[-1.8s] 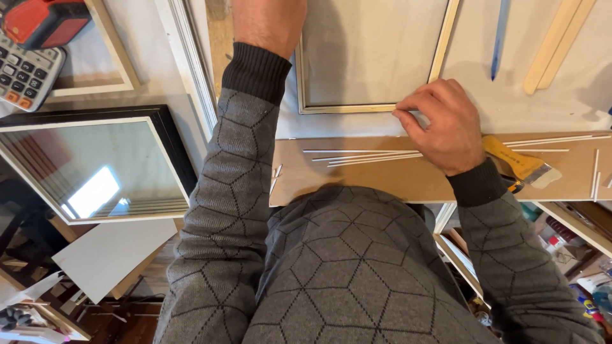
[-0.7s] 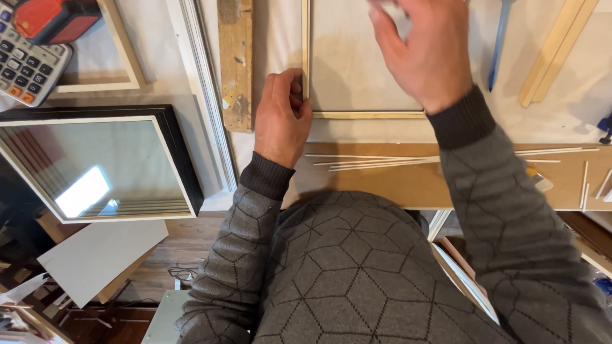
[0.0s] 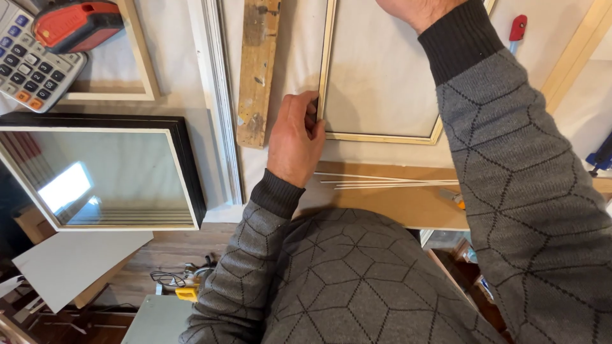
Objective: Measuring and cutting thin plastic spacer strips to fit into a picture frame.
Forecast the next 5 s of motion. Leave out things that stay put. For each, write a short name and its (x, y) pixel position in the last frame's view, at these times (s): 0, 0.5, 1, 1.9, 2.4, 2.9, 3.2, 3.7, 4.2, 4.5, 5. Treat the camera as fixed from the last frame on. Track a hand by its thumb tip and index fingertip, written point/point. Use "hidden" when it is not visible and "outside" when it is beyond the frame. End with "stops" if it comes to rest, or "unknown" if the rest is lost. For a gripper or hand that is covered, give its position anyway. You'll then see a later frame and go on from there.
left hand: (318, 124)/(315, 94) (318, 125)/(314, 94) (319, 125)/(315, 94) (322, 128)/(317, 96) (321, 125)/(317, 95) (321, 125)/(318, 96) (324, 86)/(316, 66) (329, 55)/(322, 51) (322, 87)/(323, 68) (319, 92)/(327, 82) (316, 97)/(322, 84)

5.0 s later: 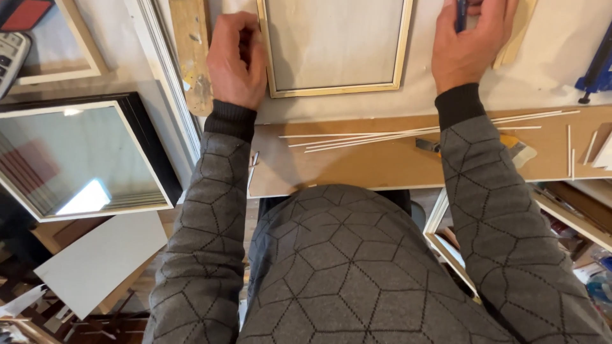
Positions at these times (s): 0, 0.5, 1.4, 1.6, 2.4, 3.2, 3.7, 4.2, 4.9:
yellow-handled flat paintbrush: (512, 146) (512, 146) (512, 146) (512, 146) (512, 146) (512, 146) (484, 145) (499, 154) (525, 148)
orange and black utility knife: (436, 147) (436, 147) (436, 147) (436, 147) (436, 147) (449, 165) (459, 166) stops
small white strip offcuts: (252, 168) (252, 168) (252, 168) (252, 168) (252, 168) (252, 168) (251, 168) (237, 173) (263, 199)
left hand: (251, 41)/(251, 22) (260, 46)/(258, 36) (265, 51)/(255, 38) (264, 50)/(254, 37) (260, 49)/(253, 37) (237, 177)/(228, 172) (252, 174)/(236, 163) (234, 172)/(228, 166) (314, 153)/(316, 139)
right hand: outside (452, 9)/(473, 6) (330, 94)/(348, 98) (332, 94)/(351, 99) (415, 135)/(427, 136) (440, 176)/(454, 159) (477, 152)/(486, 150) (487, 159)/(502, 148) (526, 158)/(534, 156)

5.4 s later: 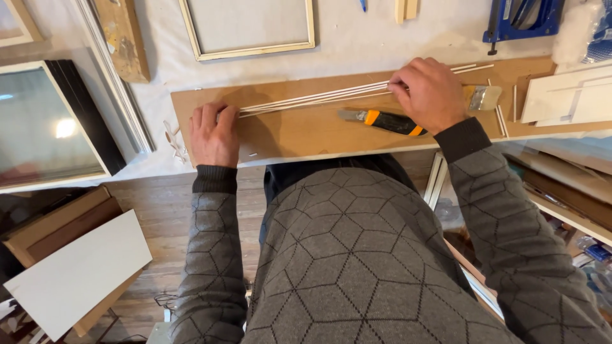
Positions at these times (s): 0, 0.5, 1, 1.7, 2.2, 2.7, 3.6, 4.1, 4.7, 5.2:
short white plastic strip: hidden (342, 90) (334, 92) (303, 99) (315, 117) (295, 109) (440, 104) (469, 63) stops
long white plastic strip: (354, 97) (351, 103) (343, 107) (343, 107) (343, 107) (343, 107) (343, 107) (351, 106) (338, 99) (327, 84)
left hand: (233, 115)/(235, 109) (235, 134)/(239, 128) (216, 129)/(213, 124) (250, 117)/(249, 100) (260, 116)/(264, 110) (227, 122)/(230, 121) (259, 136)/(255, 129) (249, 131)/(248, 129) (225, 130)/(231, 124) (223, 96)/(230, 79)
right hand: (391, 88)/(401, 87) (378, 95)/(390, 87) (383, 97)/(389, 93) (382, 112)/(375, 105) (392, 128)/(387, 120) (407, 92)/(379, 98) (462, 100)/(447, 102) (473, 100)/(467, 99) (340, 109)/(339, 91) (334, 84)/(334, 80)

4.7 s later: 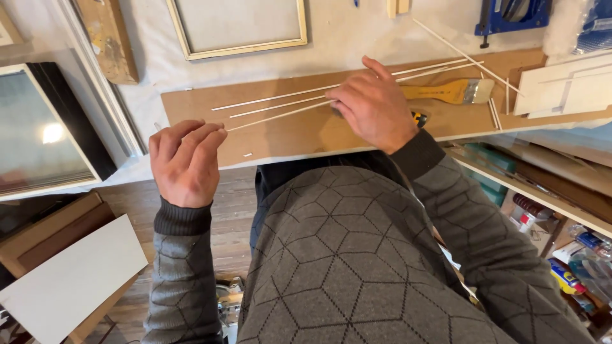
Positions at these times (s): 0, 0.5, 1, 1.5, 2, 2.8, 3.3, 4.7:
blue pen with red topper: (357, 3) (357, 3) (357, 3) (357, 3) (357, 3) (357, 3) (357, 3) outside
long white plastic strip: (330, 101) (318, 86) outside outside outside outside outside outside
left hand: (213, 135)/(220, 129) (210, 100)/(217, 83) outside outside outside outside outside outside
right hand: (333, 110)/(331, 93) (326, 87)/(325, 82) outside outside outside outside outside outside

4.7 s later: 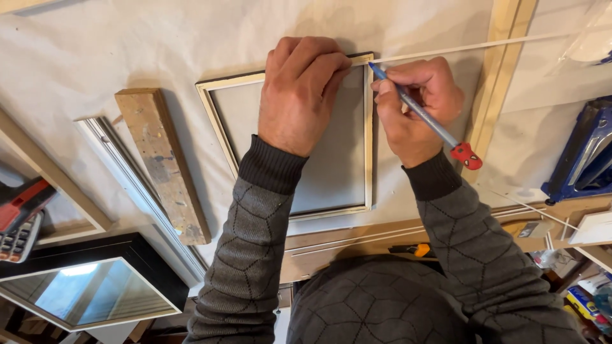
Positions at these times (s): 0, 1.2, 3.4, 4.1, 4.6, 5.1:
blue pen with red topper: (424, 115) (420, 113) (444, 98) (450, 100) (445, 98) (413, 84)
long white plastic strip: (402, 56) (399, 52) (391, 59) (391, 58) (392, 59) (384, 66)
right hand: (386, 78)/(399, 75) (382, 78)/(396, 75) (389, 69)/(396, 71) (392, 71)/(400, 71) (390, 69)/(397, 72) (413, 69)/(408, 67)

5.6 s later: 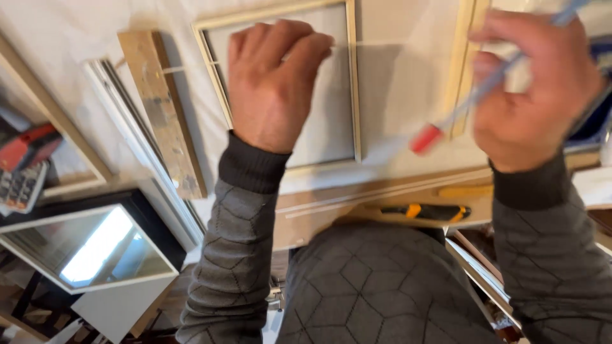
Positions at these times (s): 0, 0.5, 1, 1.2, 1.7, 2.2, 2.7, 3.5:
blue pen with red topper: (497, 76) (530, 184) (561, 197) (530, 175) (513, 166) (499, 187) (424, 182) (426, 193)
short white plastic strip: (524, 166) (524, 166) (524, 166) (505, 174) (500, 172) (462, 195) (414, 192) (413, 203)
long white plastic strip: (359, 45) (373, 187) (386, 216) (385, 222) (388, 224) (342, 223) (345, 231) (334, 238)
left hand: (319, 53)/(323, 43) (301, 225)/(299, 221) (314, 260)/(314, 258) (323, 263)/(324, 261) (332, 268)/(332, 267) (304, 274)/(306, 278) (308, 275)/(308, 277) (291, 281)/(290, 282)
right hand: (480, 78)/(482, 60) (528, 196)/(539, 195) (559, 207)/(563, 210) (540, 188)/(545, 188) (510, 180)/(525, 177) (505, 193)/(517, 190) (431, 187)/(444, 184) (420, 211)/(426, 199)

